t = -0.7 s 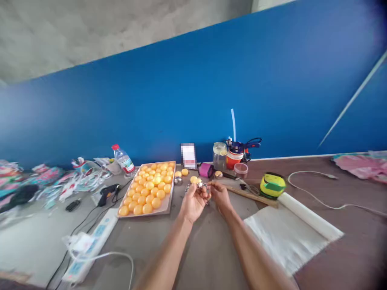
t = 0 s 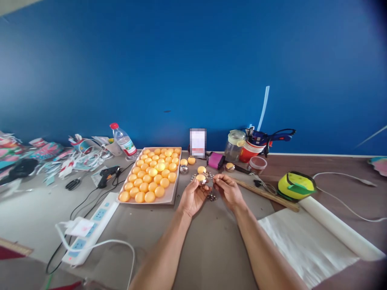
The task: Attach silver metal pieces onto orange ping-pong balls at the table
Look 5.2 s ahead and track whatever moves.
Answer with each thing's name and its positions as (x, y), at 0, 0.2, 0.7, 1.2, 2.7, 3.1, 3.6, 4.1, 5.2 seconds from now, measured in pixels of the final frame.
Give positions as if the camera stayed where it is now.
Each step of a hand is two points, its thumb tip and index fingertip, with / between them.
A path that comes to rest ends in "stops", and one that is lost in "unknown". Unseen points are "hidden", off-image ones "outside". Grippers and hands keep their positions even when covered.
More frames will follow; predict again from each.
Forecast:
left hand: (199, 179)/(202, 179) (198, 177)/(202, 178) (198, 178)/(202, 179) (198, 178)/(203, 179) (192, 175)/(200, 180) (192, 175)/(199, 181) (192, 176)/(201, 180) (195, 175)/(204, 177) (197, 177)/(204, 178)
right hand: (215, 179)/(215, 178) (214, 179)/(215, 178) (211, 181)/(211, 182) (208, 182)/(209, 184) (212, 188)/(208, 190) (213, 180)/(211, 183) (217, 176)/(217, 180) (208, 182)/(209, 183) (206, 182)/(210, 184)

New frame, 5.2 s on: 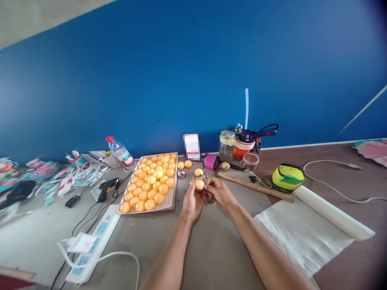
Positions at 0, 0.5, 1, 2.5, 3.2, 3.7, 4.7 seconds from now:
orange ping-pong ball with silver pieces: (200, 184) (194, 183) (192, 182) (198, 181) (198, 183) (199, 184) (193, 181)
right hand: (203, 184)/(208, 186) (213, 188)/(209, 182) (208, 187)/(203, 184) (203, 183)/(205, 185) (203, 186)/(205, 188) (205, 182)/(208, 184) (208, 188)/(205, 192)

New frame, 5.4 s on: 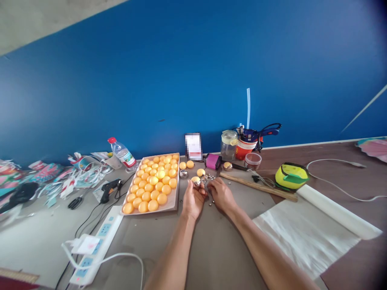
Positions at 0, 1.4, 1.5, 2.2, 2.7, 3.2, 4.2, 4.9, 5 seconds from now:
orange ping-pong ball with silver pieces: (195, 181) (201, 182) (201, 182) (201, 182) (203, 183) (198, 182) (198, 181) (201, 183) (201, 183)
left hand: (191, 179)/(198, 183) (198, 180)/(203, 182) (199, 181)/(204, 182) (199, 182)/(203, 182) (200, 182)/(205, 183) (193, 179)/(200, 184) (194, 179)/(200, 184) (197, 180)/(203, 182) (197, 180)/(204, 182)
right hand: (212, 186)/(207, 189) (206, 185)/(208, 187) (206, 185)/(208, 188) (206, 186)/(208, 189) (210, 180)/(211, 184) (210, 191)/(208, 190) (210, 180)/(208, 181) (207, 184)/(208, 186) (207, 184)/(209, 186)

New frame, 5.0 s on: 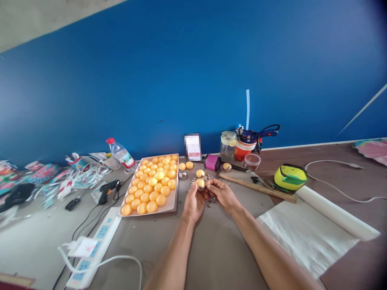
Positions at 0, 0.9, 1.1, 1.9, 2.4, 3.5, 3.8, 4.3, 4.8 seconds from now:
orange ping-pong ball with silver pieces: (201, 184) (201, 185) (196, 183) (189, 181) (189, 181) (192, 181) (197, 181) (201, 184) (201, 183)
left hand: (196, 181)/(203, 183) (198, 182)/(204, 185) (192, 180)/(199, 180) (189, 180)/(191, 178) (189, 180)/(192, 180) (192, 181)/(194, 177) (194, 181)/(200, 176) (196, 180)/(204, 187) (198, 181)/(204, 185)
right hand: (206, 185)/(208, 187) (207, 183)/(209, 185) (214, 183)/(210, 182) (217, 182)/(213, 180) (220, 182)/(214, 178) (216, 186)/(214, 186) (212, 181)/(211, 182) (207, 186)/(208, 186) (205, 187)/(208, 189)

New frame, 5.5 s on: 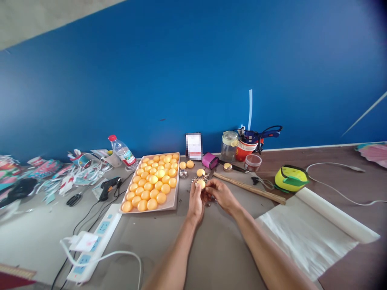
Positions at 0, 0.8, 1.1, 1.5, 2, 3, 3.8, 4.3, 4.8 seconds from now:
orange ping-pong ball with silver pieces: (201, 184) (192, 181) (189, 181) (191, 181) (199, 183) (200, 184) (202, 186) (200, 184) (194, 181)
right hand: (205, 188)/(208, 188) (212, 182)/(210, 183) (216, 186)/(210, 183) (217, 190)/(214, 192) (208, 185)/(209, 186) (206, 186)/(208, 188) (206, 187)/(210, 189) (214, 181)/(213, 183) (212, 186)/(205, 181)

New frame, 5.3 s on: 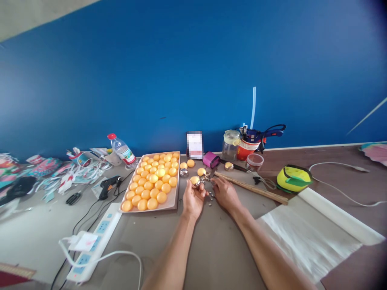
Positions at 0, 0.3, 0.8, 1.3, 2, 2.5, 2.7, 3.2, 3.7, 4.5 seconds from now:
orange ping-pong ball with silver pieces: (195, 180) (196, 181) (195, 181) (196, 181) (196, 182) (194, 181) (195, 181) (195, 181) (197, 181) (203, 182)
left hand: (190, 178)/(198, 185) (190, 178)/(198, 186) (191, 179)/(198, 186) (191, 179)/(198, 186) (191, 179)/(198, 186) (188, 178)/(196, 184) (190, 178)/(197, 184) (191, 179)/(197, 185) (191, 178)/(198, 186) (204, 183)/(207, 181)
right hand: (215, 186)/(209, 181) (216, 186)/(210, 182) (215, 188)/(208, 186) (212, 188)/(209, 190) (218, 184)/(213, 184) (214, 189)/(210, 188) (213, 188)/(211, 189) (215, 186)/(211, 188) (217, 184)/(214, 183) (216, 180)/(216, 180)

